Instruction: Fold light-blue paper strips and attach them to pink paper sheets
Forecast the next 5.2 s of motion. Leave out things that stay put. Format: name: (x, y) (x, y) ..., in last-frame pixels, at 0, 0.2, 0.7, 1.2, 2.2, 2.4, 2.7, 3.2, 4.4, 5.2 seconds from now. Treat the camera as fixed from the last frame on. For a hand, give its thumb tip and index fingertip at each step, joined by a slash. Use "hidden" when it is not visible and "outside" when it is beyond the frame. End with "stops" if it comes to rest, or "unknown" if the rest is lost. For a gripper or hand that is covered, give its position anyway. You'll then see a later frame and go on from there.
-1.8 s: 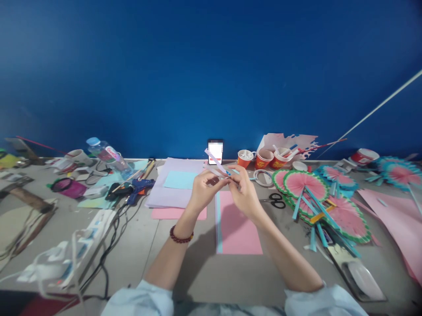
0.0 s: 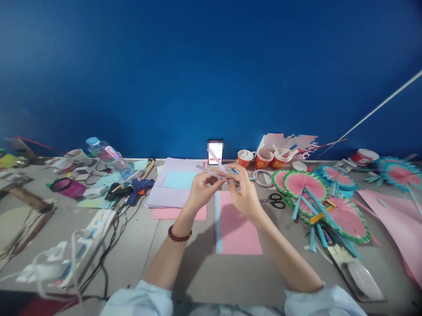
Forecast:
lavender paper strip: (221, 167) (222, 166) (224, 168) (225, 168) (220, 182) (222, 185) (225, 188) (226, 168) (249, 211) (218, 173)
left hand: (228, 180)/(226, 177) (228, 179)/(227, 179) (225, 175)/(223, 177) (226, 175)/(223, 175) (226, 181)/(227, 181) (226, 182)/(227, 185) (226, 183)/(226, 187) (227, 180)/(229, 179) (241, 198)/(249, 200) (229, 176)/(228, 185)
right hand: (230, 181)/(227, 167) (232, 181)/(227, 168) (230, 179)/(228, 167) (231, 179)/(228, 166) (233, 177)/(230, 164) (234, 177)/(225, 171) (234, 178)/(225, 171) (229, 180)/(228, 165) (239, 169)/(241, 159) (236, 179)/(235, 185)

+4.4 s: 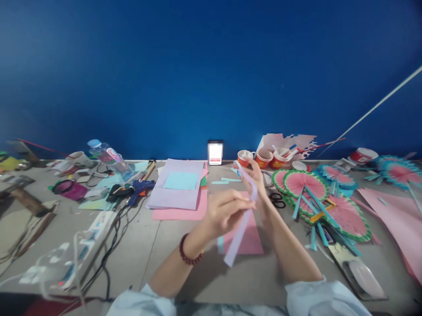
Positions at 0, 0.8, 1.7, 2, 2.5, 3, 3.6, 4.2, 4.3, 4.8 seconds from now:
lavender paper strip: (249, 211) (218, 174) (213, 172) (213, 180) (215, 183) (213, 180) (212, 183) (213, 179) stops
thin white tape roll: (241, 169) (237, 168) (240, 166) (234, 171) (231, 175) (231, 176) (231, 177) (232, 175) (232, 175) (230, 178)
left hand: (241, 198)/(249, 200) (229, 177)/(228, 185) (224, 176)/(227, 177) (230, 186)/(230, 181) (230, 189)/(230, 183) (229, 187)/(230, 179) (227, 188)/(227, 184) (224, 185)/(225, 182) (224, 185)/(225, 181) (224, 177)/(226, 180)
right hand: (239, 169)/(241, 159) (236, 180)/(236, 185) (236, 180)/(235, 184) (237, 181)/(237, 187) (237, 182)/(240, 189) (238, 183)/(239, 189) (237, 183)/(239, 189) (239, 183)/(239, 188) (238, 183)/(239, 188) (235, 181)/(234, 182)

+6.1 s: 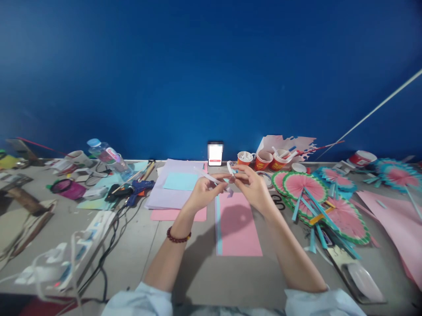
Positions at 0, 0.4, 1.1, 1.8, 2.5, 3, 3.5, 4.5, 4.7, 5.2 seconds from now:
lavender paper strip: (216, 181) (211, 179) (210, 174) (207, 178) (204, 172) (207, 175) (207, 175) (208, 174) (209, 175) (211, 172)
thin white tape roll: (232, 169) (232, 171) (230, 175) (255, 170) (233, 195) (234, 197) (234, 197) (235, 196) (235, 196) (233, 192)
left hand: (229, 184)/(233, 177) (227, 182)/(229, 176) (225, 178)/(224, 172) (212, 168)/(214, 177) (217, 172)/(218, 180) (221, 178)/(220, 188) (223, 180)/(220, 189) (225, 181)/(222, 189) (225, 180)/(222, 189) (224, 180)/(223, 185)
right hand: (234, 179)/(231, 169) (233, 176)/(234, 177) (226, 183)/(230, 170) (251, 164)/(252, 163) (226, 185)/(230, 189) (226, 186)/(229, 190) (225, 186)/(229, 190) (224, 185)/(232, 192) (225, 185)/(232, 191) (226, 184)/(229, 186)

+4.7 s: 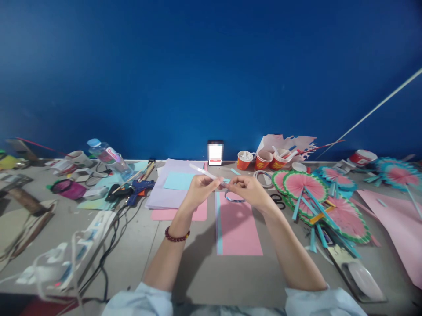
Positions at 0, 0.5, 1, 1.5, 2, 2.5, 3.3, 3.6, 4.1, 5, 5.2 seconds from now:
thin white tape roll: (235, 196) (233, 191) (231, 190) (231, 191) (230, 191) (229, 188) (226, 188) stops
left hand: (225, 180)/(222, 188) (224, 180)/(224, 185) (222, 177)/(220, 183) (221, 176)/(219, 184) (220, 175)/(219, 183) (223, 177)/(220, 184) (217, 173)/(217, 180) (216, 172)/(217, 179) (223, 175)/(220, 181) (217, 171)/(217, 174) (218, 171)/(217, 175)
right hand: (225, 184)/(232, 190) (226, 183)/(229, 185) (226, 182)/(227, 180) (225, 182)/(223, 183) (224, 181)/(225, 184) (225, 181)/(224, 181) stops

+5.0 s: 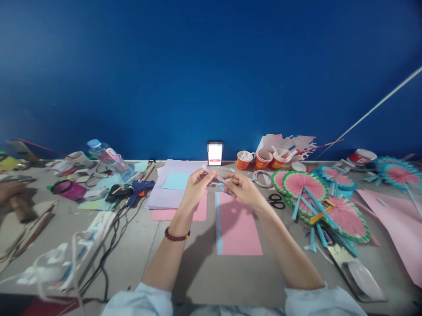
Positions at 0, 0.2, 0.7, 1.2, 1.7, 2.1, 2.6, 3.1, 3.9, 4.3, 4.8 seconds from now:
thin white tape roll: (226, 185) (225, 185) (226, 186) (226, 182) (222, 183) (224, 181) (224, 183) (226, 181) (231, 180) stops
left hand: (217, 171)/(217, 174) (218, 171)/(217, 175) (223, 180)/(221, 180) (220, 174)/(219, 177) (221, 174)/(219, 176) (225, 179)/(224, 182) (226, 180)/(225, 180) (226, 180)/(226, 182) (231, 180)/(229, 182) (230, 181)/(228, 182) (230, 180)/(229, 179)
right hand: (225, 182)/(223, 179) (225, 182)/(224, 180) (225, 182)/(226, 183) (225, 182)/(225, 177) (226, 182)/(226, 177) (229, 181)/(225, 176) (228, 182)/(226, 176) (228, 182)/(227, 175) (232, 181)/(232, 171) (232, 181)/(232, 170) (237, 172)/(234, 171)

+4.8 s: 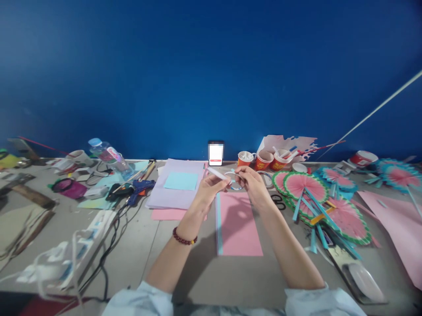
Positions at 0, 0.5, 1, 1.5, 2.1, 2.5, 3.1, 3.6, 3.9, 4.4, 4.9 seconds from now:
lavender paper strip: (219, 174) (205, 168) (212, 171) (225, 180) (223, 180) (225, 182) (225, 181) (226, 181) (226, 181) (221, 175) (216, 175)
thin white tape roll: (233, 180) (230, 172) (224, 172) stops
left hand: (231, 180)/(229, 179) (217, 174)/(214, 169) (222, 181)/(222, 175) (235, 198)/(234, 198) (220, 179)/(220, 178) (223, 181)/(223, 186) (227, 181)/(225, 183) (226, 181)/(226, 184) (224, 181)/(225, 183) (217, 178)/(217, 180) (217, 175)/(218, 176)
right hand: (238, 173)/(235, 172) (233, 175)/(229, 173) (225, 181)/(220, 176) (225, 178)/(224, 180) (230, 181)/(223, 177) (231, 180)/(227, 179) (230, 181)/(226, 180) (231, 180)/(226, 181) (233, 177)/(229, 179) (253, 163)/(253, 167) (241, 168)/(243, 170)

